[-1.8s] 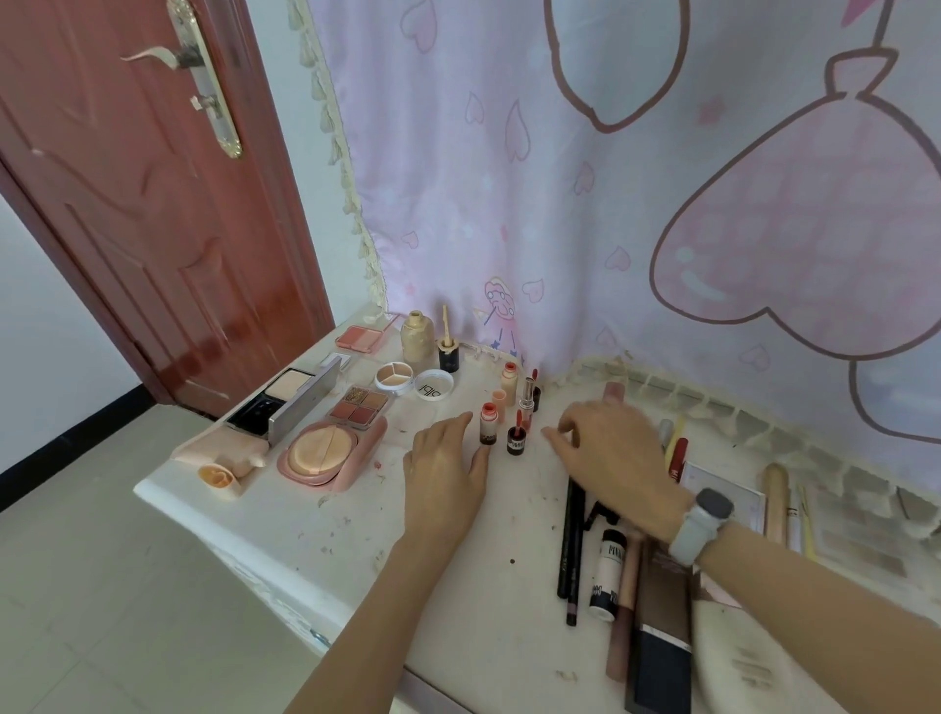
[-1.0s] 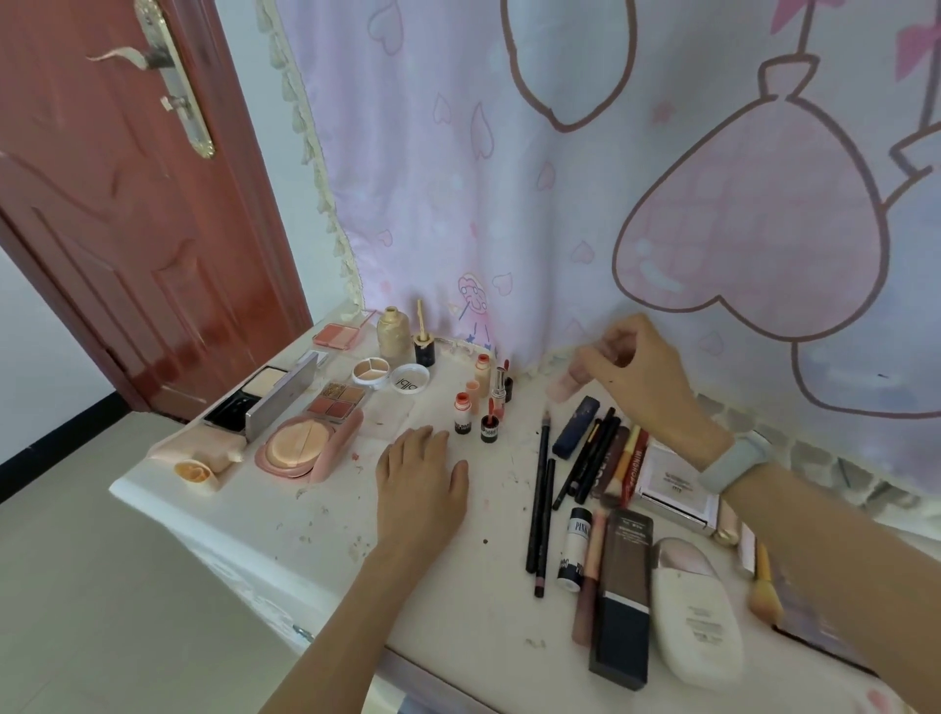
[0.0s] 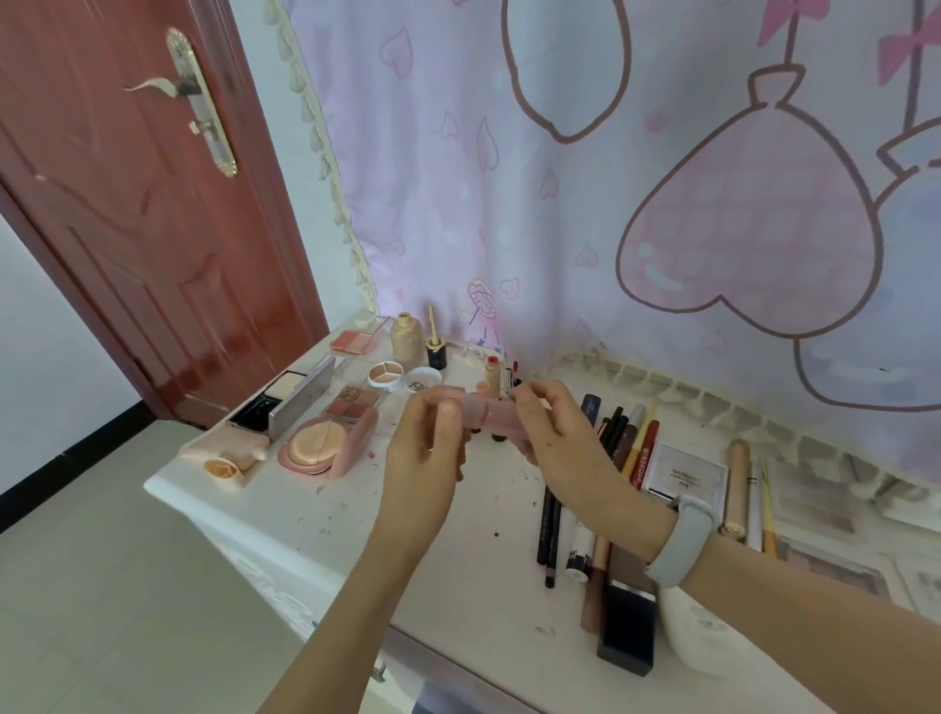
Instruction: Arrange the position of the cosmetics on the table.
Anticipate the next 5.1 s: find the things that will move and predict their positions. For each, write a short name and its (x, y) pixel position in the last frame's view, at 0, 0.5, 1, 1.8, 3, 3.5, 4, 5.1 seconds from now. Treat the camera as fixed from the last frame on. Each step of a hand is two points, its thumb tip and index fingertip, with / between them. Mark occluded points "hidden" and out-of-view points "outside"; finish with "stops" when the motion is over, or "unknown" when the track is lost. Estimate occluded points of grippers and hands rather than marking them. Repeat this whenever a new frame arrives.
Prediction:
pink lip gloss tube: (500, 417) (467, 448) (467, 467) (462, 467) (442, 438) (455, 427) (462, 426) (462, 429)
pink lip gloss applicator cap: (465, 408) (500, 430) (501, 458) (511, 447) (512, 431) (494, 445) stops
navy lipstick with white tip: (590, 408) (590, 408) (590, 408) (590, 408) (590, 408) (590, 408) (590, 408) (569, 445)
left hand: (453, 402)/(472, 409) (488, 454)/(486, 434) (476, 464)/(483, 454) (480, 468)/(485, 455) (454, 436)/(450, 435) (457, 431)/(457, 411) (462, 427)/(464, 421) (459, 470)/(440, 443)
right hand: (512, 384)/(502, 397) (508, 382)/(489, 421) (493, 434)/(490, 458) (508, 444)/(494, 439) (507, 426)/(503, 428) (492, 436)/(492, 426) (488, 433)/(497, 437) (582, 398)/(602, 418)

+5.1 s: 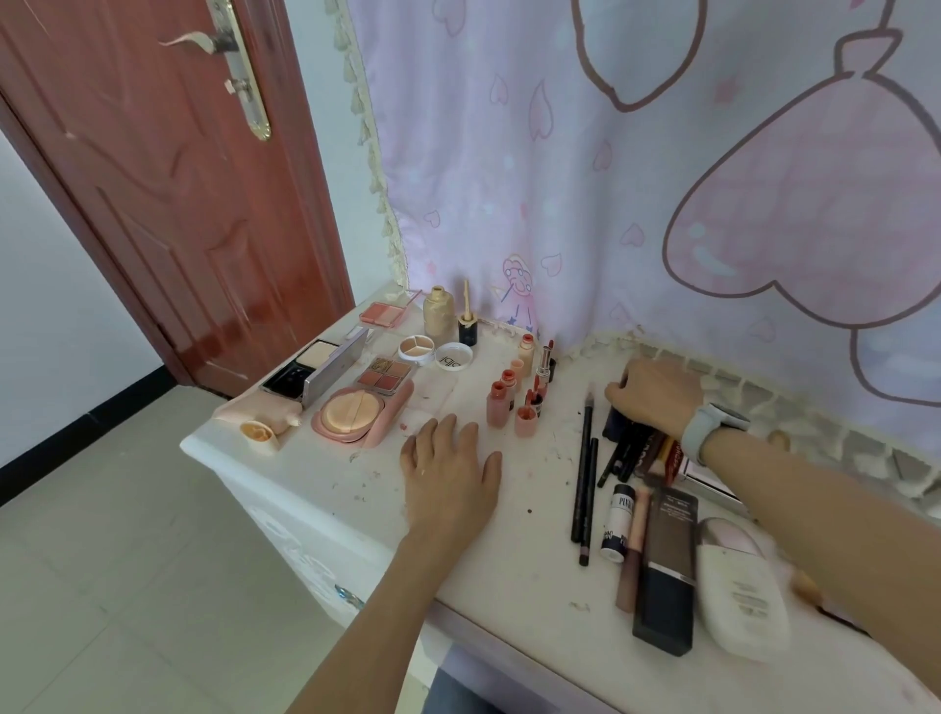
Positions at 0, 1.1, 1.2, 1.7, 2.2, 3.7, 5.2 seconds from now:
navy lipstick with white tip: (613, 425) (517, 499) (496, 483) (473, 433) (484, 425) stops
navy lipstick cap: hidden (542, 461) (568, 437) (536, 445) (513, 442) stops
white lip tint bottle: (615, 540) (615, 540) (615, 540) (615, 540) (615, 540) (615, 540) (532, 497)
black and white lip tint applicator cap: (622, 498) (622, 498) (622, 498) hidden hidden (620, 481) (571, 490)
left hand: (492, 446)/(471, 418) (545, 474)/(539, 445) (520, 468)/(509, 436) (475, 437)/(478, 411) (479, 431)/(489, 402) (514, 494)/(510, 464) (523, 491)/(516, 515)
right hand: (617, 381)/(637, 402) (546, 432)/(547, 439) (570, 413)/(571, 423) (530, 446)/(529, 431) (512, 441)/(517, 434) (575, 497)/(584, 456) (555, 461)/(543, 470)

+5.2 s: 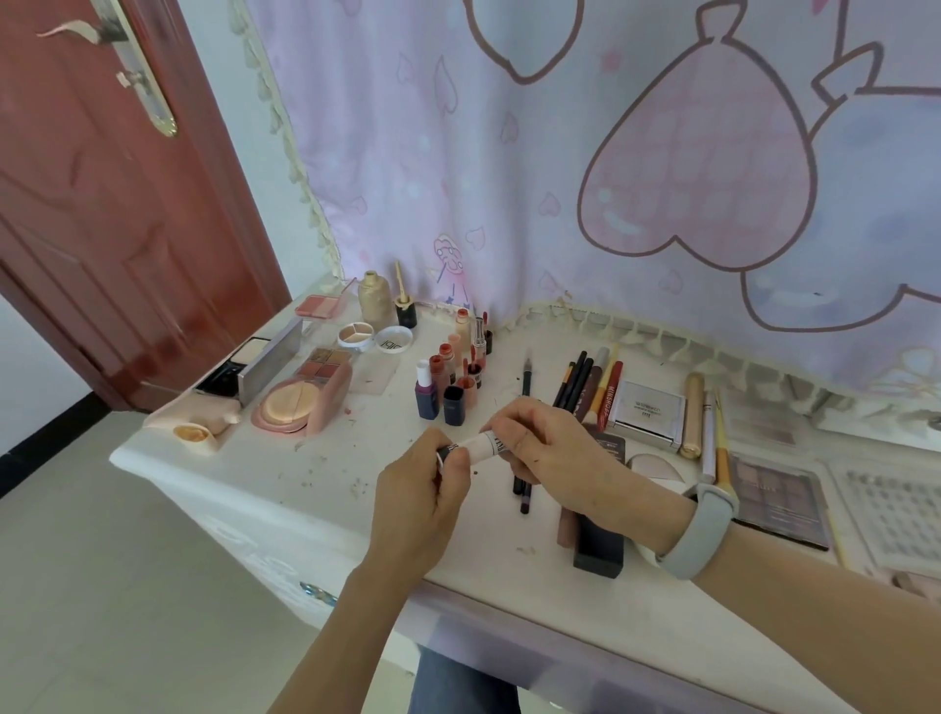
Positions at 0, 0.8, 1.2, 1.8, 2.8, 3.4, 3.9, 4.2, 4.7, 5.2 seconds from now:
white lip tint bottle: (466, 452) (450, 449) (416, 440) (405, 422) (415, 418) stops
black and white lip tint applicator cap: (501, 440) (486, 441) (522, 391) (448, 438) stops
slim peach lip gloss tube: (562, 475) (562, 475) (562, 475) (562, 475) (562, 475) (562, 475) (567, 486) (548, 421) (494, 446) (464, 447)
mauve lip gloss applicator wand: (568, 529) (568, 529) (568, 529) (568, 529) (568, 529) (568, 529) (561, 528) (520, 449) (448, 459) (420, 464)
left hand: (458, 448)/(455, 473) (435, 434)/(451, 469) (405, 444)/(419, 444) (406, 428)/(404, 411) (494, 498)/(493, 470) (511, 504)/(505, 488) (563, 543)/(555, 510) (501, 456)/(522, 427) (414, 449)/(424, 467) (391, 442)/(433, 489)
right hand: (488, 419)/(478, 428) (478, 439)/(460, 412) (518, 395)/(501, 380) (440, 433)/(447, 428) (543, 441)/(550, 419) (535, 449)/(547, 431) (549, 428)/(553, 445) (560, 400)/(528, 385) (518, 419)/(497, 434) (497, 421)/(476, 426)

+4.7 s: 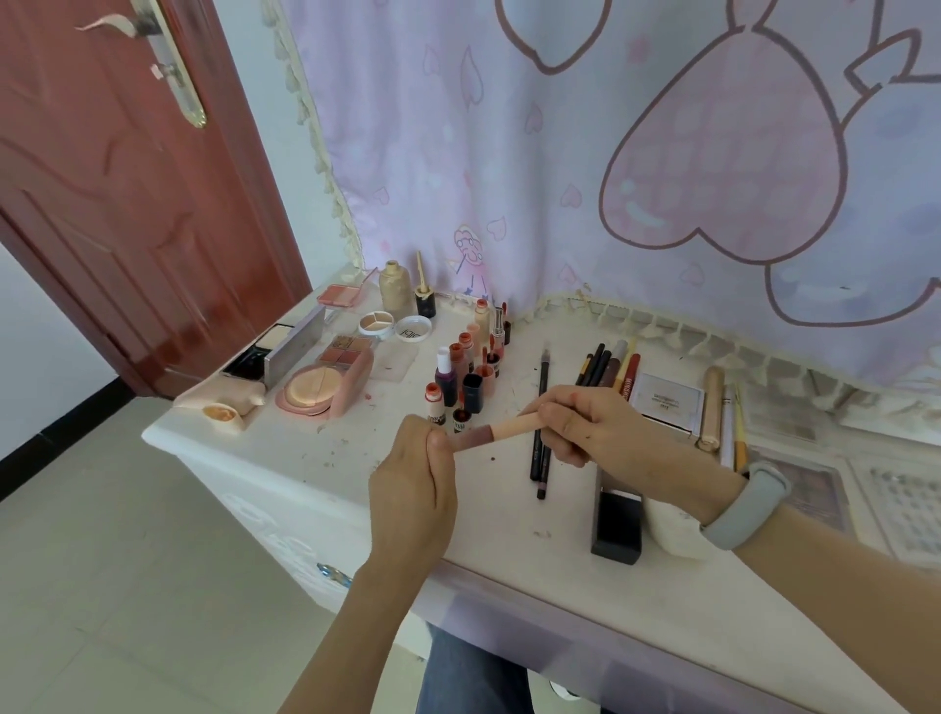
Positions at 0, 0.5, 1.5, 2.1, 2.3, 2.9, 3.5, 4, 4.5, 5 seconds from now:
slim peach lip gloss tube: (518, 425) (487, 427) (465, 447) (503, 397) (517, 367) (448, 434) stops
mauve lip gloss applicator wand: (470, 439) (445, 443) (440, 455) (399, 443) (372, 418) (409, 424) (420, 417) (420, 427) stops
long black sharpened eyebrow pencil: (541, 397) (541, 397) (541, 397) (541, 397) (541, 397) (541, 397) (541, 397) (541, 397) (531, 377) (605, 382)
black makeup pencil with mauve band: (545, 464) (545, 464) (545, 464) (545, 464) (545, 464) (545, 464) (545, 464) (545, 464) (535, 491) (639, 507)
left hand: (436, 430)/(444, 450) (412, 426)/(453, 471) (435, 458)/(432, 467) (387, 440)/(407, 464) (369, 424)/(387, 419) (416, 435)/(417, 419) (422, 430)/(424, 411) (423, 436)/(420, 410) (402, 441)/(399, 416) (545, 439)/(559, 420)
right hand: (537, 406)/(517, 420) (517, 406)/(495, 411) (469, 444)/(469, 437) (519, 400)/(510, 390) (515, 381)/(508, 386) (447, 431)/(451, 445) (442, 440)/(445, 445) (473, 439)/(469, 420) (516, 418)/(527, 402) (590, 427)/(592, 417)

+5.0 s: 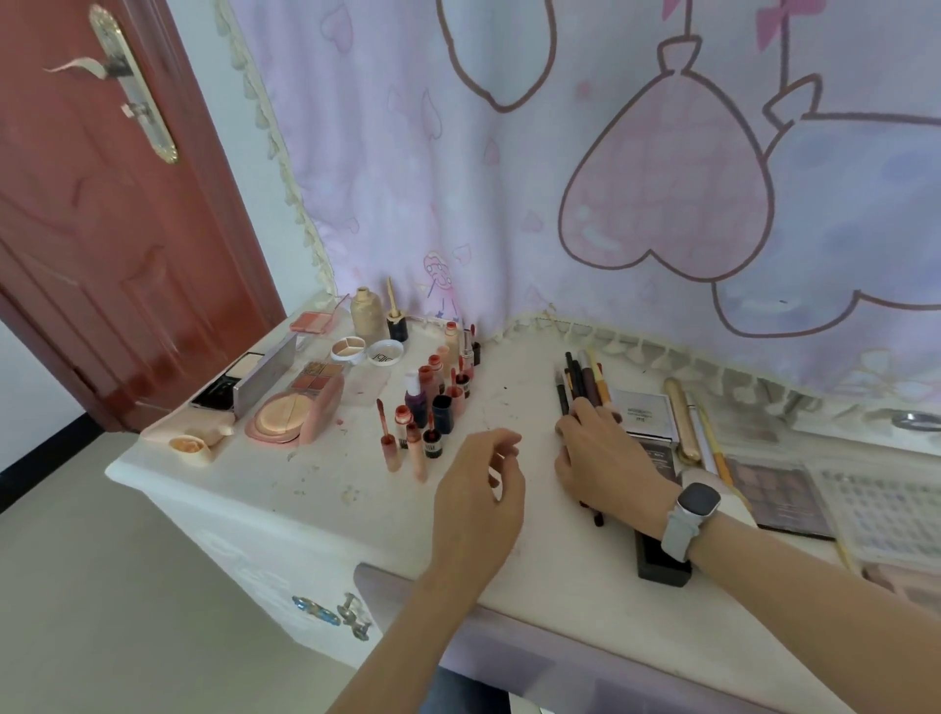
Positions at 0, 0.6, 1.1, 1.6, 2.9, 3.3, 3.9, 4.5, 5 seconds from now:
long black sharpened eyebrow pencil: (562, 397) (544, 405) (594, 424) (608, 352) (496, 414) (503, 411) (504, 370) (538, 374) (520, 371)
black makeup pencil with mauve band: (597, 517) (540, 508) stops
slim black eyeliner pen: (536, 393) (536, 393) (536, 393) (536, 393) (536, 393) (542, 372) (539, 412) stops
left hand: (511, 456)/(524, 437) (515, 440)/(520, 415) (539, 454)/(539, 450) (522, 434)/(510, 404) (490, 439)/(493, 426) (484, 443)/(486, 430) (513, 396)/(508, 396) (516, 395)/(508, 391) (518, 402)/(505, 399)
right hand: (558, 442)/(561, 432) (564, 417)/(555, 398) (606, 375)/(598, 382) (649, 316)/(632, 319) (511, 410)/(518, 414) (492, 399)/(521, 419) (567, 371)/(578, 395) (554, 383)/(558, 396) (535, 406)/(555, 419)

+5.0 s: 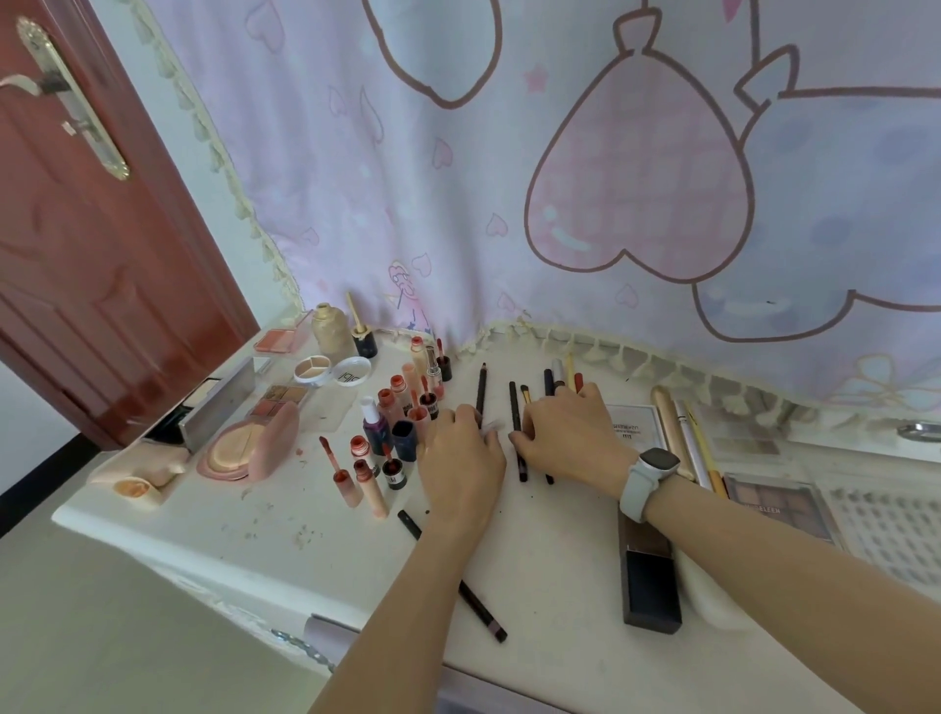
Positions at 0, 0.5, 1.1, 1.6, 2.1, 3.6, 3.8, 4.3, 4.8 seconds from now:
slim black eyeliner pen: (518, 430) (522, 422) (544, 351) (576, 392) (546, 406) (533, 430) (522, 419) (536, 388) (522, 406)
left hand: (489, 422)/(477, 418) (496, 422)/(480, 419) (499, 417)/(473, 392) (556, 417)/(559, 415) (532, 419)/(549, 442) (485, 438)/(482, 421) (484, 446)/(479, 423) (507, 423)/(498, 406) (500, 416)/(492, 397)
right hand: (509, 425)/(532, 436) (518, 422)/(550, 437) (556, 382)/(555, 399) (574, 371)/(571, 380) (555, 376)/(546, 390) (540, 456)/(540, 436) (528, 473)/(526, 452) (546, 427)/(547, 402) (526, 443)/(525, 419)

